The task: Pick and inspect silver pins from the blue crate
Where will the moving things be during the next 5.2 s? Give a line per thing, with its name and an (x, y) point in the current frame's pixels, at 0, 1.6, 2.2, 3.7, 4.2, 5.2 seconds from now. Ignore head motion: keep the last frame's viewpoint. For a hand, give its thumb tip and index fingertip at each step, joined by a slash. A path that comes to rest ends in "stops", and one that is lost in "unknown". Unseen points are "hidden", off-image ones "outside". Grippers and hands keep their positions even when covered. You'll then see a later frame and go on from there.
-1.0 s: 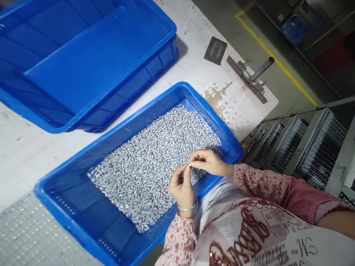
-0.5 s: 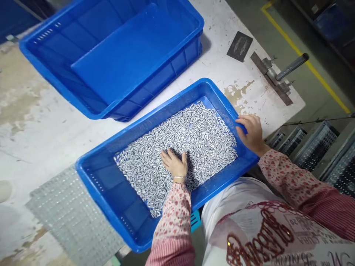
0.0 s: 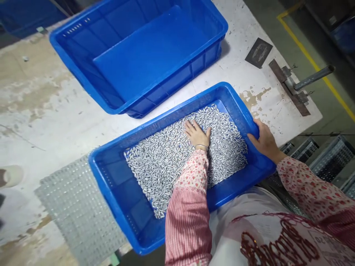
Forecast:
blue crate of silver pins: (182, 163) (178, 157) (186, 159) (190, 159) (184, 162) (183, 160)
left hand: (211, 127)/(193, 121) (124, 225)/(111, 224) (118, 230)/(124, 221) (180, 167)/(168, 155) (154, 158)/(138, 155) (177, 171)/(166, 161)

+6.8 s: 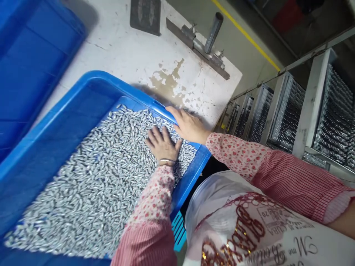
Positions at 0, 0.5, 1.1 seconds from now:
blue crate of silver pins: (94, 185) (92, 192) (88, 195)
left hand: (182, 139)/(164, 128) (181, 172)/(181, 159) (185, 167)/(190, 156)

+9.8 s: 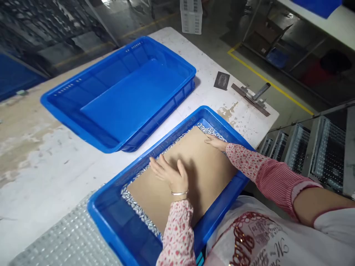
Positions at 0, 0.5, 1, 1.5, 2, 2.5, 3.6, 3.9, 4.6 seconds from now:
brown cardboard sheet: (180, 177) (179, 179) (178, 177) (178, 176) (179, 175) (177, 173) (182, 175) (180, 173) (200, 166)
left hand: (180, 162)/(162, 157) (208, 150)/(198, 140) (216, 163)/(210, 151) (210, 160)/(208, 148) (210, 149)/(210, 146) (209, 150)/(210, 146) (213, 150)/(212, 144) (224, 178)/(219, 164) (167, 192)/(145, 191)
right hand: (204, 141)/(201, 137) (205, 140)/(201, 135) (207, 145)/(200, 140) (207, 148)/(203, 146) (207, 131)/(204, 132) (203, 127)/(200, 126) (221, 166)/(224, 167) (221, 160)/(226, 162) (229, 157)/(231, 157)

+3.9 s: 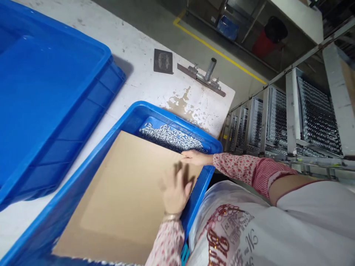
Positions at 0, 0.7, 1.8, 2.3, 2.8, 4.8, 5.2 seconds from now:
brown cardboard sheet: (128, 201) (161, 178) (144, 192) (135, 197) (124, 202) (59, 222) (136, 194)
left hand: (189, 181)/(181, 167) (110, 237)/(66, 257) outside/(116, 259) (111, 265)/(106, 261) outside/(106, 264) outside outside
right hand: (182, 161)/(189, 162) (189, 157)/(193, 155) (192, 148)/(192, 148) (182, 149)/(182, 150) (180, 149)/(180, 149) (172, 150)/(170, 143) (183, 153)/(179, 146)

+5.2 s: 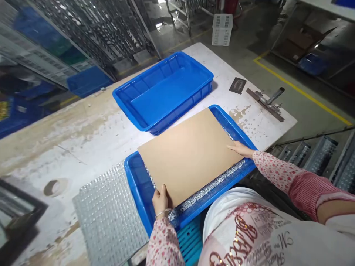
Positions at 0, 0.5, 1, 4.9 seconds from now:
brown cardboard sheet: (190, 155) (186, 154) (170, 142) hidden
left hand: (162, 187)/(163, 191) (163, 184)/(162, 191) (143, 200)/(153, 175) (144, 255)/(135, 247)
right hand: (228, 146)/(225, 141) (226, 143)/(224, 141) (223, 143)/(220, 140) (165, 164)/(164, 165)

